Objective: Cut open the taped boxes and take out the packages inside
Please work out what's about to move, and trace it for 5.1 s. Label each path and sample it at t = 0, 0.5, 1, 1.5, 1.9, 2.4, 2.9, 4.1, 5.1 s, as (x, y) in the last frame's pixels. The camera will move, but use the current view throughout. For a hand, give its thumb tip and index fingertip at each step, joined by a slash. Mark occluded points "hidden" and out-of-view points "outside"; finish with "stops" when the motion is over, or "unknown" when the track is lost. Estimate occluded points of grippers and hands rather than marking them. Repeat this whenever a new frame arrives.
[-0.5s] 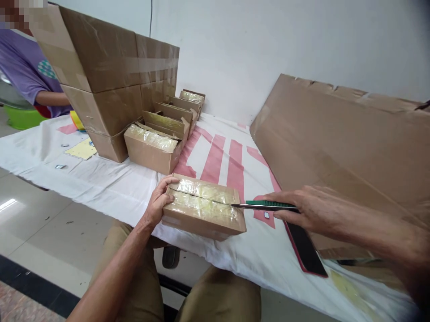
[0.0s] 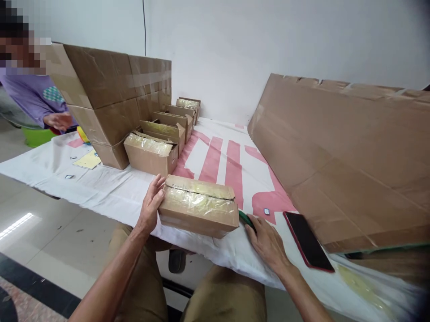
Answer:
small taped cardboard box: (199, 206) (199, 208) (198, 212) (202, 213) (203, 212) (206, 201) (206, 200) (196, 203) (208, 197)
green utility knife: (247, 222) (255, 232) stops
white Su-per Meal packets: hidden hidden (192, 205) (192, 205) (192, 205) (192, 205) (192, 205) (226, 173) (180, 221)
left hand: (163, 192)/(161, 177) (170, 206)/(167, 202) (151, 215)/(156, 208) (173, 223)/(180, 220) (171, 223)/(179, 218) (174, 210)/(182, 204) (174, 211)/(181, 204) (181, 216)/(180, 203) (147, 223)/(168, 197)
right hand: (250, 224)/(246, 217) (244, 221)/(237, 214) (235, 233)/(230, 236) (221, 213)/(215, 199) (217, 191)/(210, 184) (223, 181)/(219, 181) (246, 199)/(242, 201) (260, 174)/(253, 177) (222, 228)/(216, 195)

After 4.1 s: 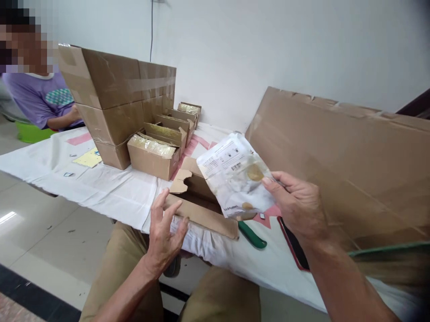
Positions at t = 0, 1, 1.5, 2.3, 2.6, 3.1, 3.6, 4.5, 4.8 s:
small taped cardboard box: (198, 204) (209, 199) stops
white Su-per Meal packets: (235, 176) (195, 225) (211, 207) (140, 175) (150, 166) (149, 165) (147, 166) (150, 162) (153, 158)
left hand: (184, 216)/(185, 203) (161, 219)/(177, 197) (160, 214)/(153, 191) (129, 176)/(128, 172) (138, 163)/(138, 163) (134, 168)/(132, 165) (156, 177)/(137, 162) (162, 169)/(140, 157) (165, 165)/(143, 153)
right hand: (262, 179)/(255, 181) (230, 225)/(222, 196) (228, 216)/(229, 195) (151, 189)/(156, 182) (159, 177)/(165, 172) (157, 178)/(164, 173) (156, 240)/(158, 219) (214, 239)/(210, 237) (215, 240)/(210, 240)

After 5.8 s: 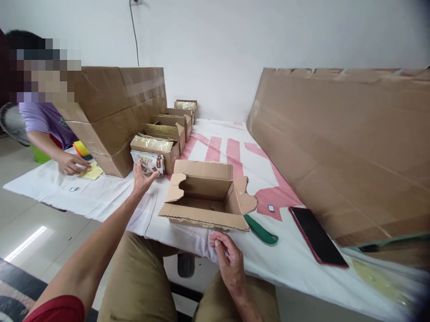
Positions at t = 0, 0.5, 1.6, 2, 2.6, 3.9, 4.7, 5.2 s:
small taped cardboard box: (206, 199) (206, 199) (138, 170) (141, 173) (139, 169) stops
small sticker: hidden hidden hidden hidden (162, 182) (163, 179) (165, 179) (183, 183)
left hand: (160, 172)/(141, 158) (166, 221)/(159, 188) (114, 174)/(100, 168) (133, 194)/(117, 188) (147, 195)/(129, 183) (145, 199)/(132, 184) unknown
right hand: (217, 238)/(211, 237) (237, 230)/(249, 206) (164, 188)/(162, 170) (165, 197)/(167, 179) (161, 209)/(159, 187) (170, 188)/(167, 186) (165, 182)/(165, 179) (184, 183)/(185, 186)

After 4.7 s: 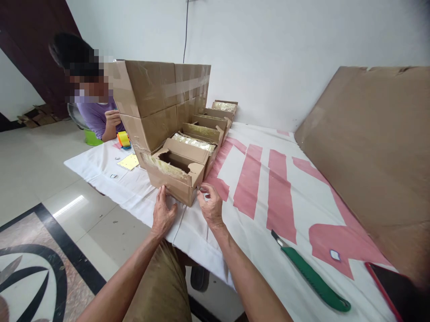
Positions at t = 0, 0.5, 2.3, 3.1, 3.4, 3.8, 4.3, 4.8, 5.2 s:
green utility knife: (310, 275) (310, 275) (305, 274) (295, 227) (305, 241) stops
small cardboard box with shiny tape: hidden hidden hidden (90, 181) (90, 181) (90, 181) (90, 181) (118, 181) (100, 178)
small sticker: (199, 188) (223, 199) (340, 260) stops
right hand: (199, 191)/(199, 188) (225, 201)/(224, 204) (330, 296)/(319, 277) (290, 247)/(291, 238) (230, 252)/(227, 242) (206, 245)/(203, 237) (201, 246)/(196, 240) (198, 243)/(194, 237) (144, 209)/(149, 188)

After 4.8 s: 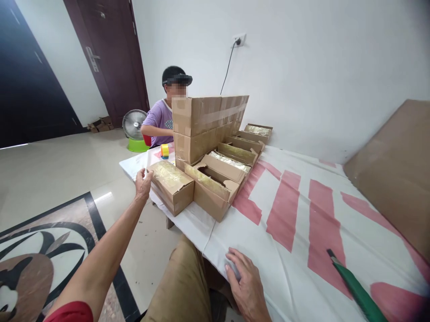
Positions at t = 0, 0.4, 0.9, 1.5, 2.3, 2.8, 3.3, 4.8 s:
small taped cardboard box: (214, 186) (214, 186) (214, 186) (214, 186) (212, 186) (221, 181) (226, 174) (227, 175)
small cardboard box with shiny tape: (171, 186) (168, 181) (198, 215) (296, 281) (276, 269) (274, 269) hidden (283, 260)
slit cardboard box with gold tape: (230, 164) (230, 164) (230, 164) (230, 164) (230, 164) (239, 165) (244, 159) (246, 160)
open cardboard box with taped flaps: (239, 154) (239, 154) (239, 154) (239, 154) (239, 154) (247, 153) (252, 149) (256, 150)
open brown cardboard box: (246, 144) (246, 144) (246, 144) (246, 144) (246, 144) (254, 145) (258, 140) (264, 143)
left hand: (151, 171)/(146, 168) (153, 172)/(148, 168) (174, 210)/(171, 199) (233, 264)/(229, 238) (215, 207)/(203, 193) (224, 200)/(210, 187) (229, 192)/(216, 181) (221, 213)/(220, 195)
right hand: (228, 263)/(223, 255) (182, 214)/(187, 197) (221, 265)/(227, 236) outside/(318, 306) outside outside/(293, 315) unknown

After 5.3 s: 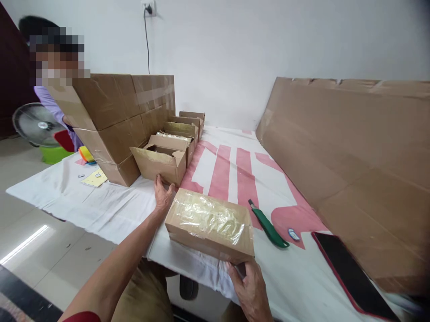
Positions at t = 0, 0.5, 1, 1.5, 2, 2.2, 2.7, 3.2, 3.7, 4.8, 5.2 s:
green utility knife: (268, 226) (268, 226) (268, 226) (261, 221) (269, 217) (250, 209) (245, 213) (209, 217) (200, 215) (207, 217) (228, 224)
small cardboard box with shiny tape: (210, 225) (207, 223) (203, 233) (206, 238) (212, 237) (212, 237) (213, 236) (206, 238) (207, 238) (212, 240) (209, 237)
right hand: (230, 261)/(233, 254) (228, 260)/(231, 249) (228, 267)/(228, 256) (266, 235)/(263, 224) (270, 214)/(262, 214) (252, 214)/(248, 218) (244, 217)/(239, 217) (215, 221)/(208, 216) (206, 218)/(206, 218) (216, 217)/(218, 224) (243, 223)/(250, 237)

